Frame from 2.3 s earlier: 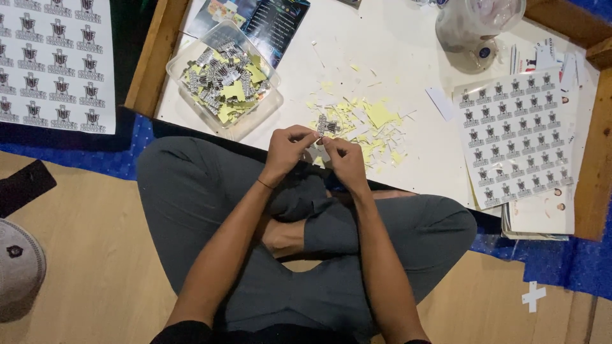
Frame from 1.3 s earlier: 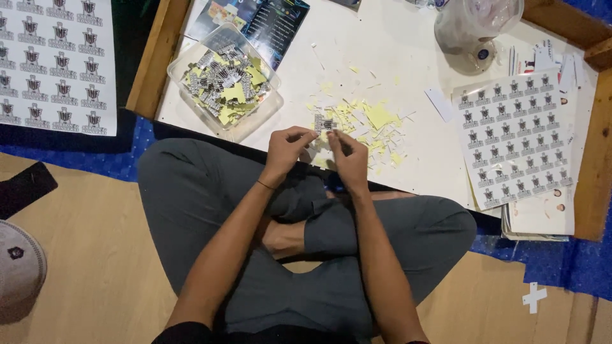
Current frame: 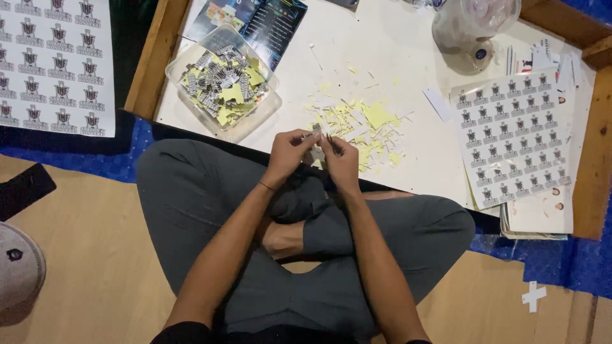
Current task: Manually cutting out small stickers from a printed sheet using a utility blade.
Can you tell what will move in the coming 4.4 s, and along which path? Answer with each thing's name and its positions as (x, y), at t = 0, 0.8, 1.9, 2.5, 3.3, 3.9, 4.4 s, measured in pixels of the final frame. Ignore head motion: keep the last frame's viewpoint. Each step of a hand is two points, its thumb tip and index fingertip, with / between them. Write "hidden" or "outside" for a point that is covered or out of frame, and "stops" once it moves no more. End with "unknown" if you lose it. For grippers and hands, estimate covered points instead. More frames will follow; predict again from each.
small black thread snips: (334, 145) (322, 147) (320, 148) (320, 148) (336, 142) (325, 145) (325, 144)
right hand: (322, 138)/(318, 145) (324, 136)/(312, 148) (325, 133)/(315, 151) (326, 135)/(314, 149) (328, 135)/(322, 139) (324, 138)/(317, 149) (323, 137)/(327, 161)

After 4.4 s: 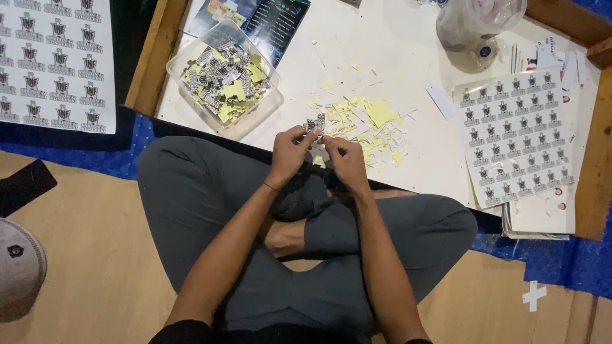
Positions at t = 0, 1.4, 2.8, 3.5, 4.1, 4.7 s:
small black thread snips: (326, 144) (327, 144) (350, 138) (350, 138) (358, 140) (376, 135)
left hand: (315, 131)/(313, 138) (315, 131)/(313, 139) (321, 140)/(317, 136) (322, 142)/(319, 138) (269, 100)/(269, 86) (234, 87)/(232, 71)
right hand: (324, 136)/(327, 161) (325, 135)/(326, 160) (337, 132)/(337, 135) (339, 131)/(337, 132) (348, 130)/(344, 132) (367, 127)/(364, 127)

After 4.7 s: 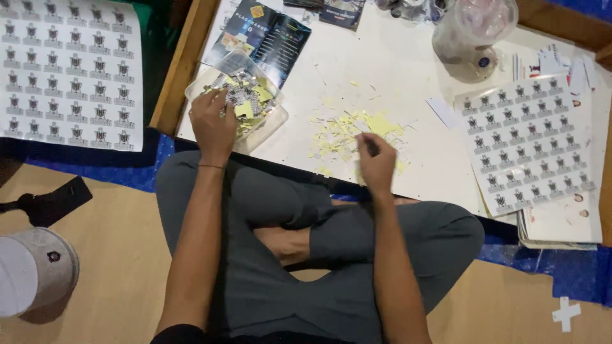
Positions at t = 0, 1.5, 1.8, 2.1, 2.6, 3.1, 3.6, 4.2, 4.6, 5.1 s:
small black thread snips: (369, 145) (351, 134) (340, 140) (322, 149) stops
small printed logo sticker: hidden (325, 145) (308, 132) stops
left hand: (231, 104)/(229, 89) (317, 149)/(318, 140) (305, 138)/(310, 129) (310, 140)/(306, 126) stops
right hand: (360, 138)/(357, 138) (329, 137)/(332, 130) (331, 133)/(329, 127) (319, 149)/(318, 135) (321, 146)/(314, 135) (322, 144)/(316, 133) (321, 145)/(315, 134) stops

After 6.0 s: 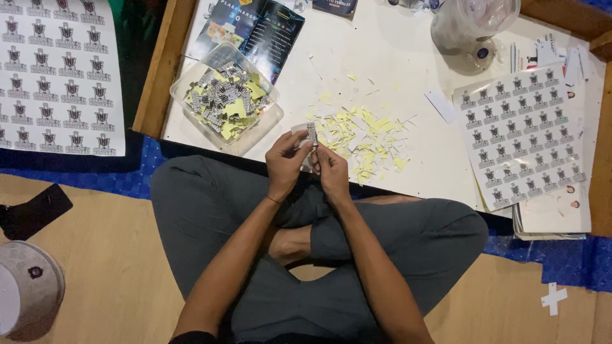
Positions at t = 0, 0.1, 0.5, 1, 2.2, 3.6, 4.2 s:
small black thread snips: (318, 154) (318, 153) (324, 151) (324, 150) (336, 141) (323, 145) (321, 145)
small printed logo sticker: (305, 135) (306, 136) (311, 140) (312, 139) (317, 139) (308, 136) (308, 136)
left hand: (310, 144)/(303, 130) (312, 146)/(305, 132) (316, 149)/(311, 134) (316, 148)/(311, 134) (314, 151)/(317, 138) (314, 143)/(309, 129) (311, 143)/(308, 128)
right hand: (320, 148)/(314, 139) (322, 147)/(315, 137) (326, 145)/(321, 135) (326, 144)/(322, 135) (328, 139)/(327, 137) (328, 139)/(318, 158) (327, 139)/(319, 159)

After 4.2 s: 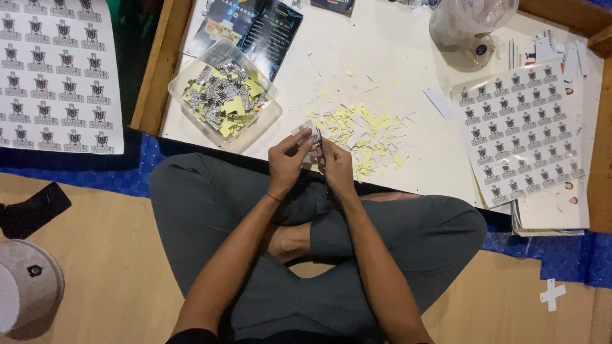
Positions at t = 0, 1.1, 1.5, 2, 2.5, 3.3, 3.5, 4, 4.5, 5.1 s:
small black thread snips: (320, 144) (322, 149) (324, 147) (325, 147) (326, 147) (341, 136) (338, 136) (318, 147) stops
small printed logo sticker: (307, 135) (309, 135) (311, 138) (314, 140) (315, 141) (320, 134) (318, 134) (306, 123) stops
left hand: (310, 142)/(307, 128) (312, 145)/(308, 130) (313, 146)/(311, 132) (317, 148)/(316, 133) (317, 149)/(319, 135) (318, 145)/(315, 140) (316, 142)/(318, 145) (306, 133)/(311, 137) stops
right hand: (326, 138)/(318, 158) (324, 138)/(323, 162) (327, 138)/(324, 162) (329, 136)/(324, 161) (329, 136)/(319, 151) (333, 137)/(329, 142) (330, 137)/(328, 147) (320, 140)/(313, 159) stops

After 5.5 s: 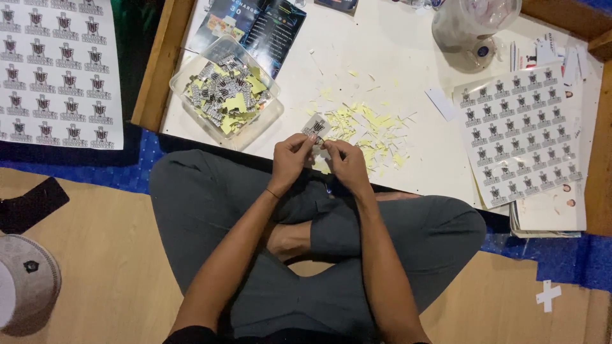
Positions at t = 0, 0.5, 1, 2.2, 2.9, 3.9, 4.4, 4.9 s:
small black thread snips: (328, 146) (328, 146) (331, 143) (328, 145) (335, 144) (337, 133) (328, 149) (329, 150)
small printed logo sticker: (317, 127) (317, 129) (313, 127) (316, 127) (315, 126) (312, 138) (311, 134) (313, 133)
left hand: (314, 138)/(317, 146) (315, 139)/(317, 151) (309, 137)/(313, 143) (312, 136)/(315, 145) (311, 133)/(314, 144) (315, 146)/(312, 143) (313, 140)/(309, 134) (320, 140)/(315, 135)
right hand: (327, 145)/(322, 149) (328, 145)/(323, 151) (335, 144)/(328, 149) (328, 140)/(321, 147) (324, 141)/(325, 139) (330, 131)/(330, 149) (329, 139)/(327, 158) (327, 140)/(329, 167)

